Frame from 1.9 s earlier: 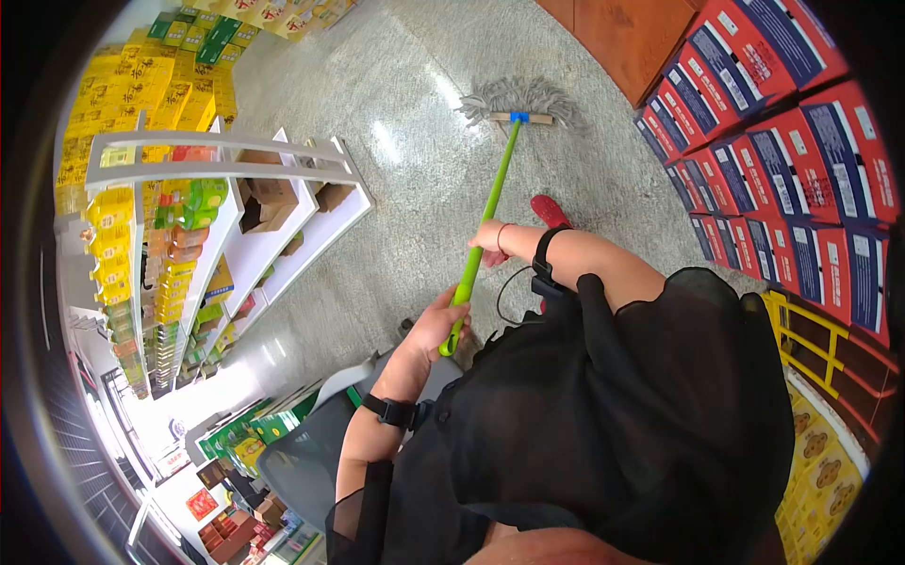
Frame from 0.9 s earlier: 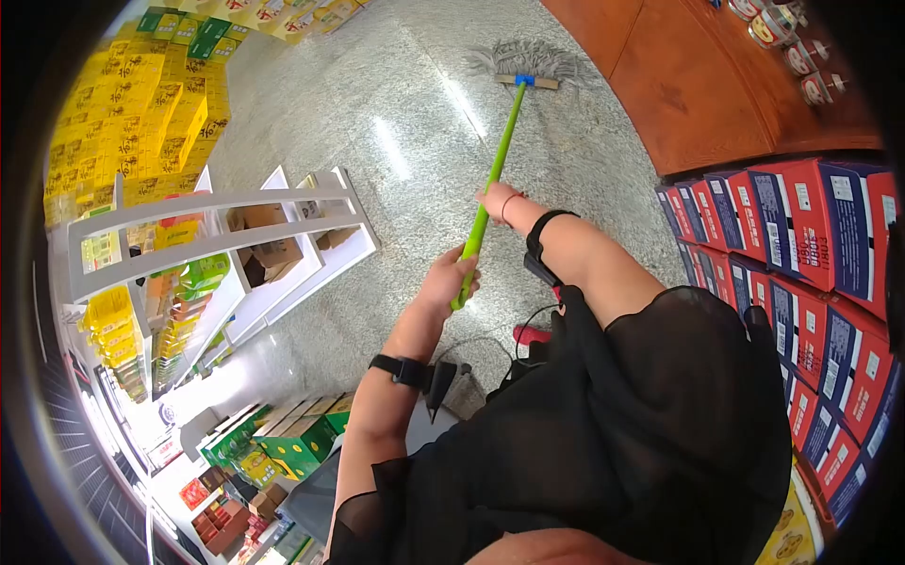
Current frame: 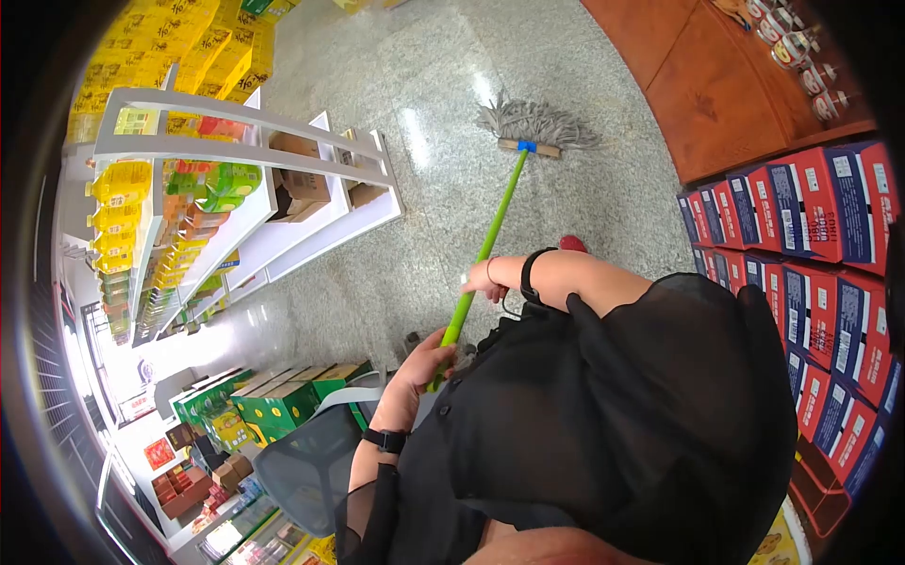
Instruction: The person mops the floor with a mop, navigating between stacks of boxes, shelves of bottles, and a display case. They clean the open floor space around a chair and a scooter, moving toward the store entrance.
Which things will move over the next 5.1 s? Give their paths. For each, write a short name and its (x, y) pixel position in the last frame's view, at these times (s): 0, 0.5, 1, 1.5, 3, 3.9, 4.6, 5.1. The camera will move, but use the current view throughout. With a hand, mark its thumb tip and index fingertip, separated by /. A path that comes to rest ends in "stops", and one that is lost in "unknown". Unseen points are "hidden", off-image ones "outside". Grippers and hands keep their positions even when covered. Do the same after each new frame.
string mop with green handle: (505, 203) (516, 104) (552, 1) (537, 9) outside outside (422, 37) outside
left hand: (456, 347)/(459, 333) (464, 198)/(467, 194) (544, 34)/(543, 41) (512, 55)/(506, 62) (485, 0)/(486, 8) (430, 35)/(433, 41) (364, 105)/(373, 109) (399, 2)/(403, 10)
right hand: (461, 290)/(485, 297) (471, 168)/(491, 185) (532, 37)/(539, 48) (505, 50)/(515, 59) (482, 9)/(492, 20) (443, 30)/(459, 41) (388, 97)/(407, 110) (410, 8)/(426, 21)

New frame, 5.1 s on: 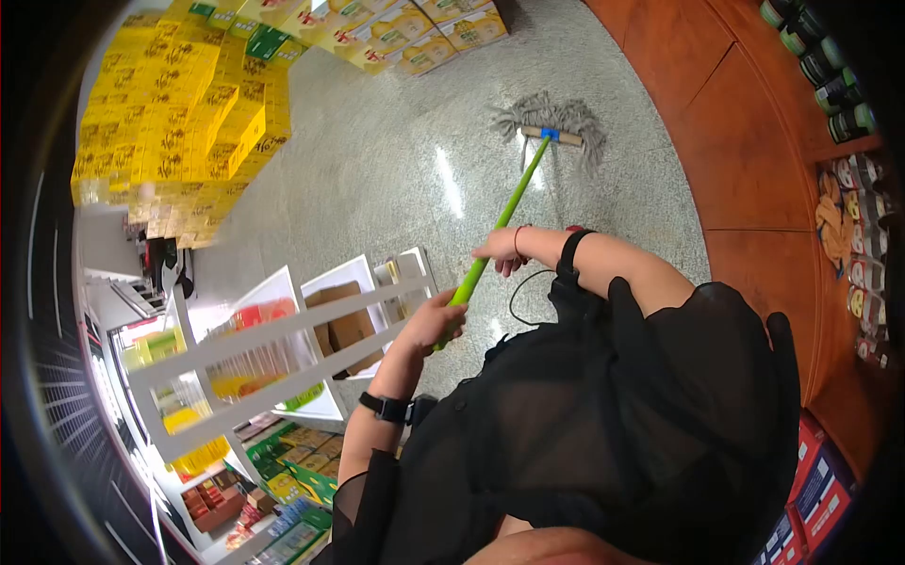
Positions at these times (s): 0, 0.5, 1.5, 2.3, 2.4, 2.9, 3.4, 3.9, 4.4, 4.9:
string mop with green handle: (522, 188) (553, 39) (453, 177) (430, 116) (441, 84) outside outside outside (415, 27) (365, 84)
left hand: (467, 307)/(470, 297) (540, 87)/(540, 93) (421, 320)/(425, 307) (381, 220)/(388, 212) (386, 175)/(394, 171) (446, 38)/(452, 42) (444, 23)/(451, 33) (441, 29)/(445, 46) (440, 72)/(435, 78) (379, 141)/(378, 146)
right hand: (472, 256)/(493, 266) (531, 80)/(539, 88) (425, 269)/(441, 280) (394, 193)/(409, 203) (397, 153)/(413, 165) (457, 34)/(468, 45) (453, 28)/(456, 34) (414, 37)/(423, 41) (360, 75)/(379, 74) (300, 161)/(322, 151)

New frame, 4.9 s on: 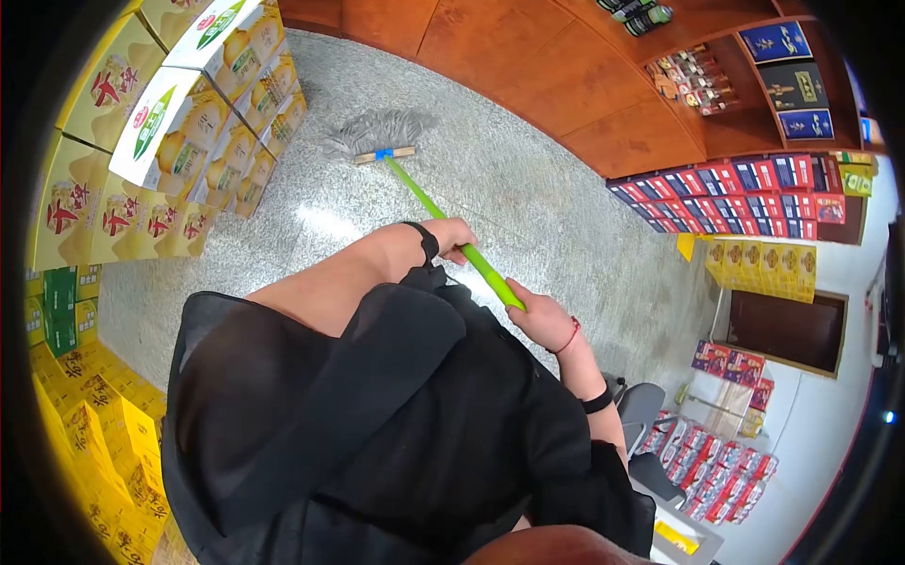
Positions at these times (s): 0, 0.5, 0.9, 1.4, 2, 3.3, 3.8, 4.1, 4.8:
string mop with green handle: (419, 195) (367, 144) (330, 95) (294, 149) (246, 338) (181, 326) (208, 441) (230, 483) (259, 407)
left hand: (475, 243)/(468, 252) (409, 199)/(402, 207) (359, 145)/(348, 152) (339, 210)/(329, 219) (310, 375)/(301, 385) (222, 361)/(216, 364) (251, 475)/(245, 476) (269, 506)/(261, 505) (289, 430)/(283, 430)
right hand: (510, 307)/(508, 279) (409, 256)/(420, 225) (331, 183)/(351, 156) (300, 278)/(323, 244) (285, 476)/(296, 449) (175, 438)/(189, 420) (230, 540)/(238, 530) outside/(252, 559) (256, 499)/(268, 488)

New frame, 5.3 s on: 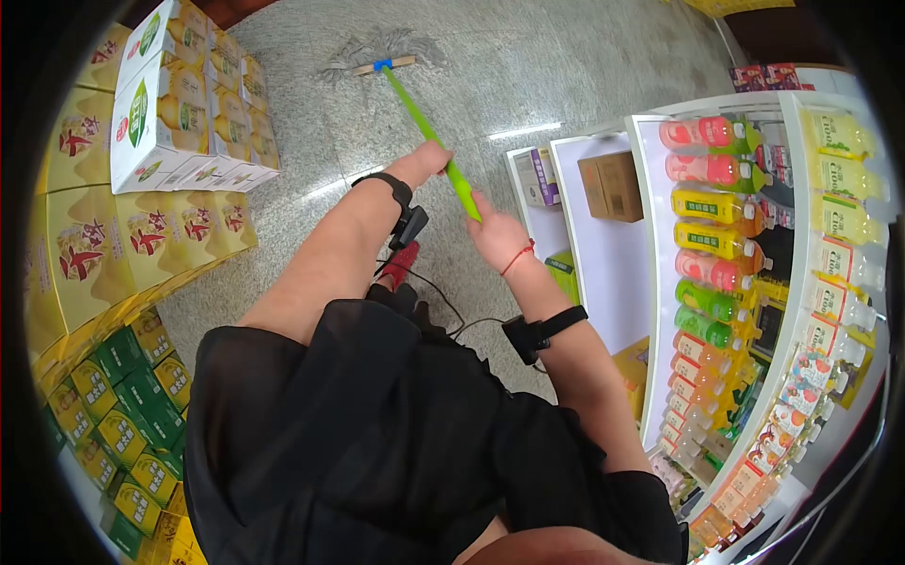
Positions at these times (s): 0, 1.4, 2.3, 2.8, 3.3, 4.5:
string mop with green handle: (413, 109) (510, 337) (355, 232) (393, 346) (419, 440) (232, 441)
left hand: (455, 154)/(447, 166) (553, 373)/(541, 367) (427, 254)/(419, 244) (475, 346)/(467, 338) (497, 409)/(486, 399) (256, 407)/(260, 402)
right hand: (474, 221)/(479, 194) (572, 451)/(577, 428) (457, 346)/(453, 312) (527, 419)/(518, 392) (560, 455)/(543, 441) (284, 465)/(268, 448)

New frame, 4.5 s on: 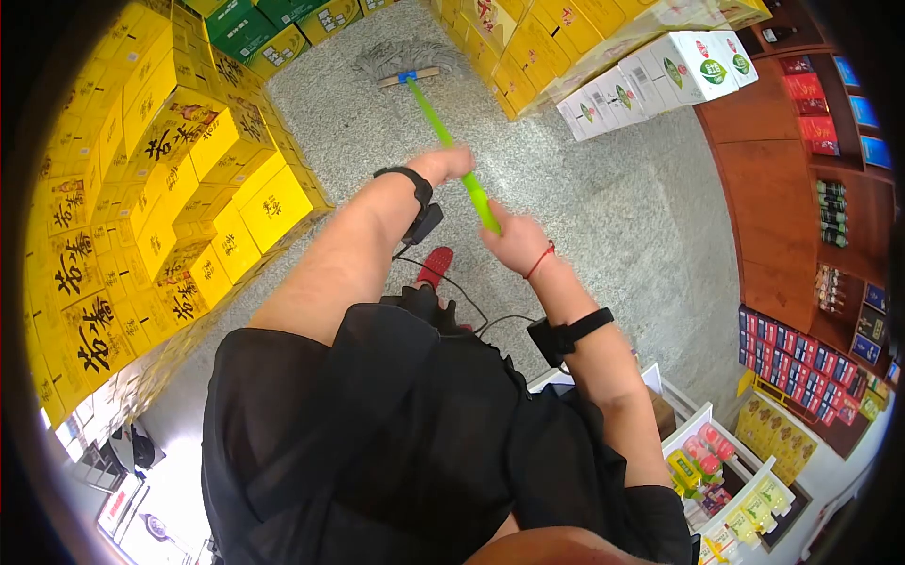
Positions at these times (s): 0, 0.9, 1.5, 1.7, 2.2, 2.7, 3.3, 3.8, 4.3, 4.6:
string mop with green handle: (436, 123) (481, 272) (424, 114) (401, 53) (386, 22) (386, 119) (376, 234) (291, 153) (260, 117) (276, 149)
left hand: (474, 164)/(467, 166) (545, 337)/(531, 335) (487, 169)/(477, 176) (459, 95)/(452, 104) (430, 61)/(424, 66) (458, 188)/(448, 186) (469, 281)/(463, 281) (368, 187)/(366, 190) (318, 144)/(317, 138) (344, 192)/(342, 185)
right hand: (485, 230)/(493, 201) (565, 425)/(573, 396) (505, 236)/(509, 202) (462, 129)/(468, 103) (422, 79)/(431, 62) (480, 254)/(480, 213) (509, 371)/(501, 333) (359, 256)/(359, 221) (299, 184)/(307, 153) (337, 250)/(340, 214)

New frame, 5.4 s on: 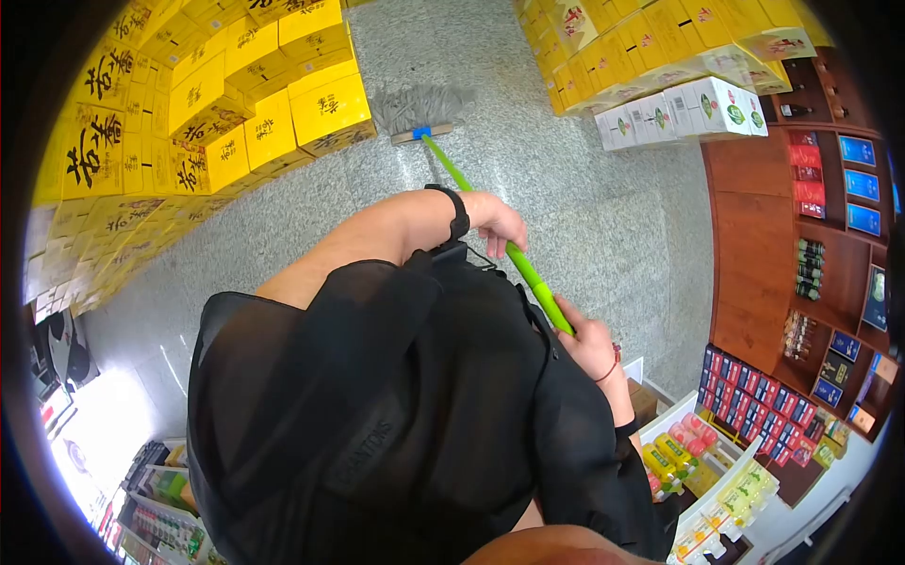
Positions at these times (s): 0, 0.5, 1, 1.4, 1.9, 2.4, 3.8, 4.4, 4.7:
string mop with green handle: (458, 178) (427, 96) (408, 14) (415, 50) (420, 218) (349, 253) (532, 234) (512, 232) (405, 267)
left hand: (524, 248)/(519, 251) (479, 169)/(475, 173) (437, 46)/(432, 55) (451, 98)/(447, 112) (439, 308)/(431, 309) (281, 310)/(280, 306) (460, 250)/(461, 240) (407, 270)/(425, 244) (257, 298)/(286, 270)
right hand: (558, 331)/(564, 296) (495, 219)/(501, 190) (431, 66)/(440, 58) (443, 122)/(454, 126) (418, 344)/(427, 335) (361, 319)/(360, 321) (472, 231)/(451, 239) (433, 226)/(429, 235) (298, 256)/(296, 266)

